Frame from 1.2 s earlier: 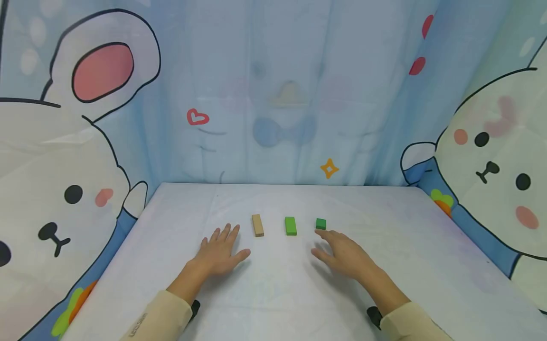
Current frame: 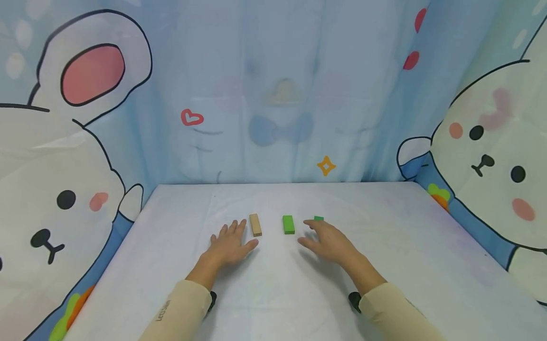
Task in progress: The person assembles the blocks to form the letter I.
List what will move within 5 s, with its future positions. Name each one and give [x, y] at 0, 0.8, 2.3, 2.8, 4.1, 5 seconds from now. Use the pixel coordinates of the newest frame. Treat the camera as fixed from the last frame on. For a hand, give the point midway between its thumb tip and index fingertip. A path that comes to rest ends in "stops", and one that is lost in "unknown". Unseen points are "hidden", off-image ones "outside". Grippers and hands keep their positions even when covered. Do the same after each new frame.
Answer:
right hand: [316, 228] [310, 227] [304, 223] stops

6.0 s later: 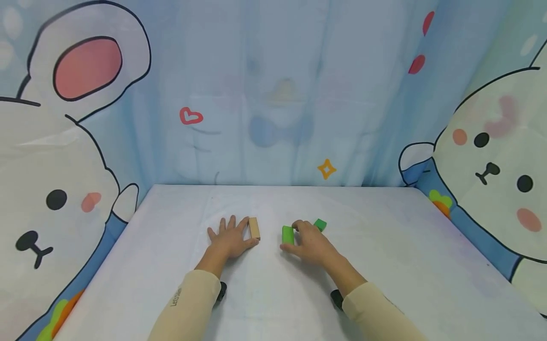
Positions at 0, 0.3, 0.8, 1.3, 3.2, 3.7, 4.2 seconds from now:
light green rectangular block: [288, 235] [287, 238] [285, 241] [285, 243] [283, 262] [282, 268] [282, 272]
right hand: [302, 234] [301, 236] [299, 239] [299, 242] [296, 262] [297, 268] [295, 271]

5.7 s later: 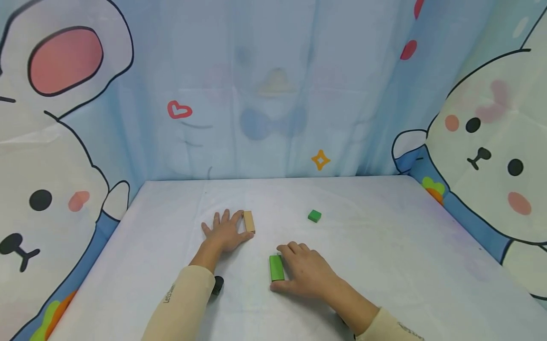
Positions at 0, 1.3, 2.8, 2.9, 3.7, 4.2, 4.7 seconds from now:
natural wood rectangular block: [249, 222] [248, 223] [259, 227] [260, 227] hidden hidden hidden

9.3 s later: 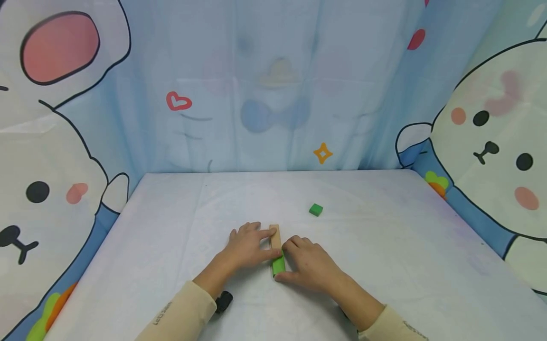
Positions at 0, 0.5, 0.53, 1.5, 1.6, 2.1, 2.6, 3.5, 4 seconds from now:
right hand: [293, 261] [293, 260] [293, 259] [320, 232] [322, 231] [335, 216] [337, 211] [333, 210] [333, 209]

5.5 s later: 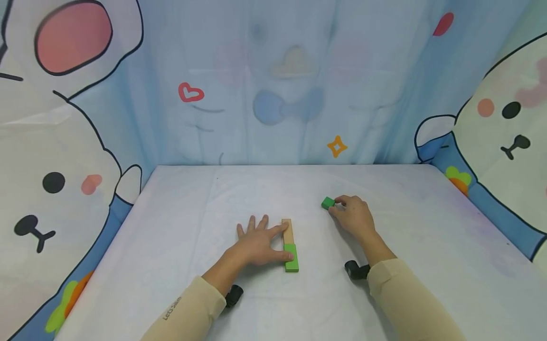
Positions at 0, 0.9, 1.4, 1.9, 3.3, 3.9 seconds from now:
small dark green square block: [327, 203] [325, 204] [324, 204] [320, 205] [304, 204] [302, 204]
right hand: [347, 204] [344, 204] [343, 204] [339, 205] [323, 204] [321, 203]

